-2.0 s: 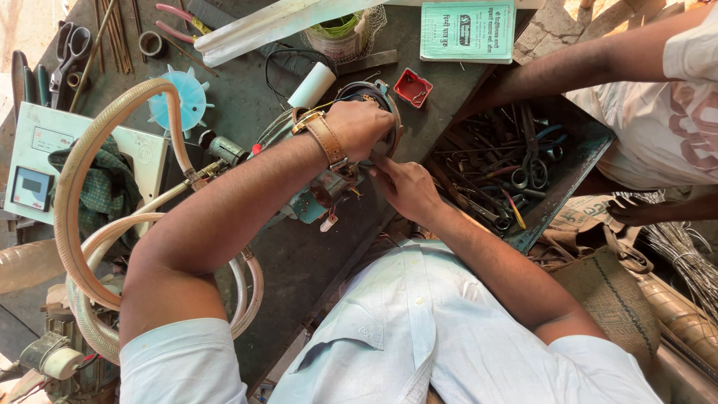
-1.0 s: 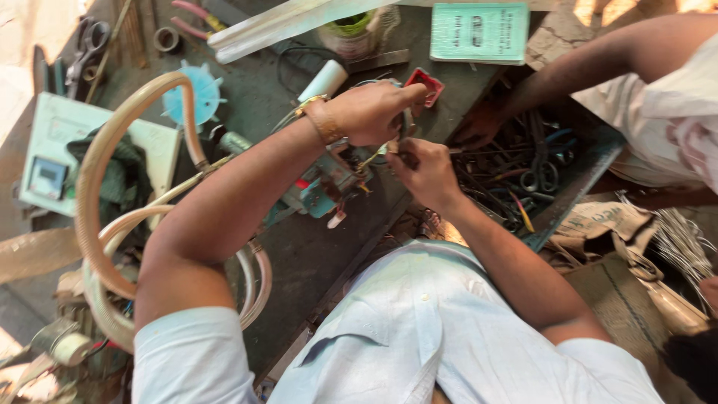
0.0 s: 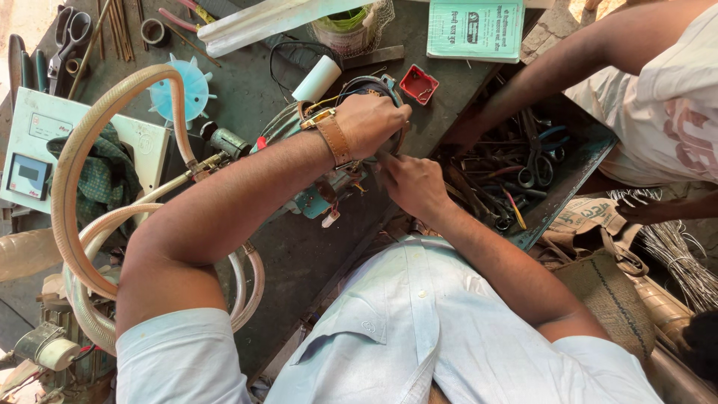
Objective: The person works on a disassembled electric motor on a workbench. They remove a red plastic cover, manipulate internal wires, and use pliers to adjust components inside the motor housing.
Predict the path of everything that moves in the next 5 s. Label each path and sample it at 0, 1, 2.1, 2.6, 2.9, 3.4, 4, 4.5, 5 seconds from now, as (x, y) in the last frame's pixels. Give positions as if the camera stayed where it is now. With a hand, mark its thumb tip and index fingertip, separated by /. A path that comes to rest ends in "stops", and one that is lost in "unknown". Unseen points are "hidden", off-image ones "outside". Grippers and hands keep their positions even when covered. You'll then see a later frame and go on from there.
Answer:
left hand: (380, 136)/(392, 120) (374, 146)/(390, 132) (366, 140)/(372, 133) (379, 144)/(380, 133) (382, 132)/(383, 130) (368, 143)/(373, 139) (368, 139)/(376, 134) (392, 141)/(400, 124) (371, 141)/(381, 135)
right hand: (382, 167)/(379, 153) (391, 167)/(387, 159) (383, 168)/(380, 144) (382, 148)/(381, 143) (395, 156)/(392, 155) (382, 172)/(376, 168) (374, 181)/(362, 167) (379, 155)/(382, 155) (377, 170)/(372, 180)

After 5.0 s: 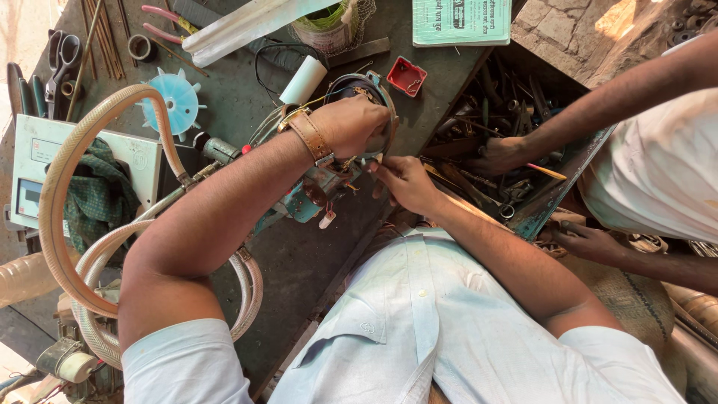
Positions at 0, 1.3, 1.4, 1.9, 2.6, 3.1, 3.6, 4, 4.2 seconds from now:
round metal motor end cover: (362, 110) (361, 116) (361, 116) (361, 116) (348, 121) (350, 120) (357, 119) stops
left hand: (364, 137)/(372, 130) (333, 74)/(334, 65) (330, 88)/(336, 76) (347, 100)/(391, 55) (365, 103)/(354, 79) (362, 106)/(354, 80) (377, 97)/(370, 70) stops
right hand: (371, 166)/(368, 176) (426, 148)/(422, 129) (420, 147)/(416, 129) (409, 164)/(402, 137) (544, 197)/(533, 191) (513, 202)/(505, 195) (481, 200)/(475, 191) (493, 167)/(485, 159) (562, 118)/(552, 111)

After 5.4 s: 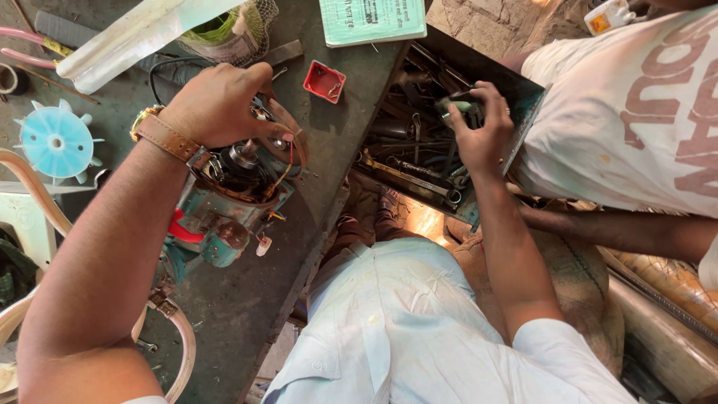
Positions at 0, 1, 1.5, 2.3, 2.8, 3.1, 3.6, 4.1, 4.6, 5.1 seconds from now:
green-handled pliers: (458, 108) (380, 162) (380, 168) (349, 210) (328, 214) (328, 213) (336, 210) (340, 211) (326, 214) (324, 211)
round metal motor end cover: (267, 135) (285, 130) (285, 135) (293, 132) stops
left hand: (284, 135)/(260, 92) (293, 153)/(287, 99) (287, 160)/(280, 109) (287, 157)/(294, 100) (285, 154)/(293, 100) stops
right hand: (451, 106)/(473, 90) (398, 184)/(413, 143) (395, 205)/(390, 169) (366, 239)/(354, 208) (347, 241)/(326, 218) (341, 236)/(325, 219) (343, 225)/(332, 214) (345, 234)/(337, 220) (334, 238)/(321, 220) (331, 229)/(317, 208)

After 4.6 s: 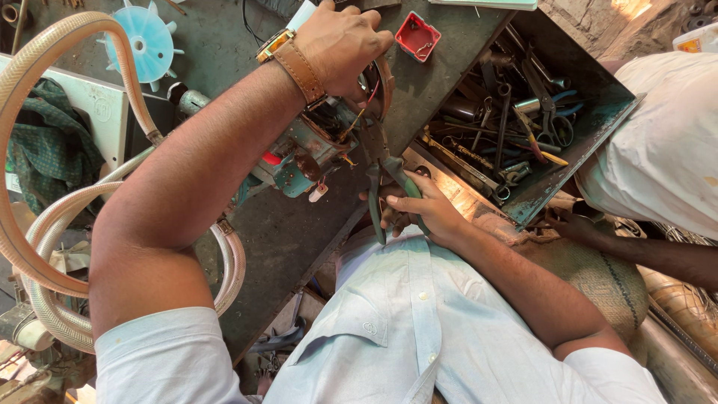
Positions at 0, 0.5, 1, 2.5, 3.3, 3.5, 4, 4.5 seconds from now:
green-handled pliers: (386, 175) (385, 171) (389, 178) (398, 177) (403, 166) (407, 162) (419, 155) (417, 161)
right hand: (390, 201)/(377, 181) (389, 191)/(377, 168) (404, 194)/(382, 180) (404, 196)/(386, 175) (405, 193)/(396, 160) (411, 188)/(397, 161) (425, 168)/(405, 161) (426, 183)/(413, 168)

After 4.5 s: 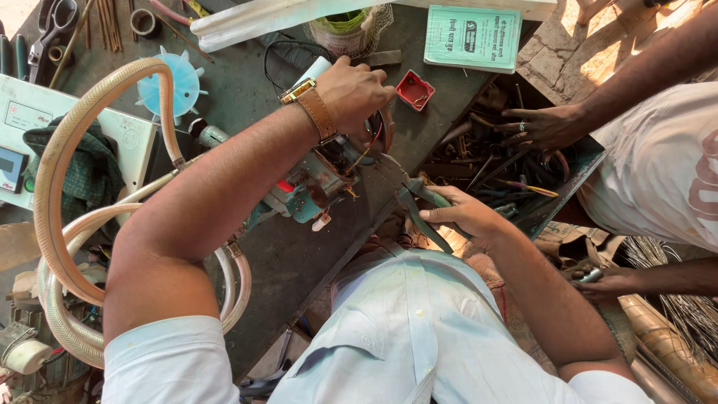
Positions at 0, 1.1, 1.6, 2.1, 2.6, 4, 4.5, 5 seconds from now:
green-handled pliers: (414, 196) (405, 197) (416, 183) (409, 202) (409, 189) (403, 207) (407, 202) (406, 199)
right hand: (423, 216)/(410, 203) (422, 218)/(398, 196) (422, 207)/(435, 174) (415, 226)/(399, 211) (415, 216)/(415, 173) (425, 225)/(387, 214) (426, 219)/(390, 205) (431, 205)/(386, 214)

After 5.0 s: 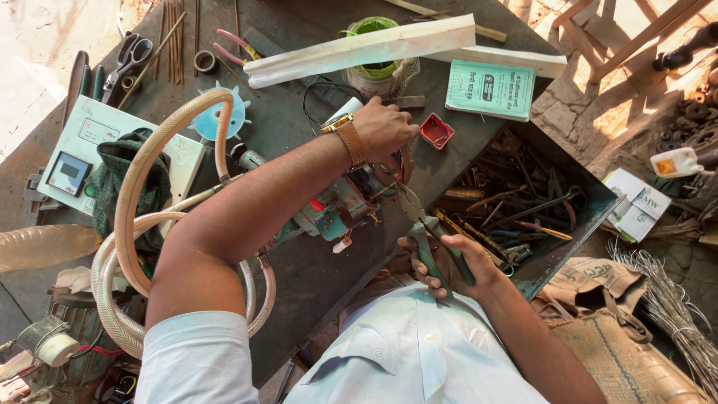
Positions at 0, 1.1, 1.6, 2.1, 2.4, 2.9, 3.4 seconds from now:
green-handled pliers: (425, 231) (473, 189) (459, 208) (435, 235) (430, 234) (426, 232) (437, 224)
left hand: (390, 177)/(403, 139) (400, 178)/(407, 136) (404, 177)/(413, 136) (405, 178)/(417, 135) (403, 180)/(415, 136) (400, 177)/(410, 139) (399, 176)/(409, 137)
right hand: (449, 238)/(405, 244) (477, 189)/(494, 172) (456, 226)/(444, 202) (446, 248)/(421, 232) (447, 245)/(412, 236) (432, 253)/(412, 233) (436, 248)/(431, 234)

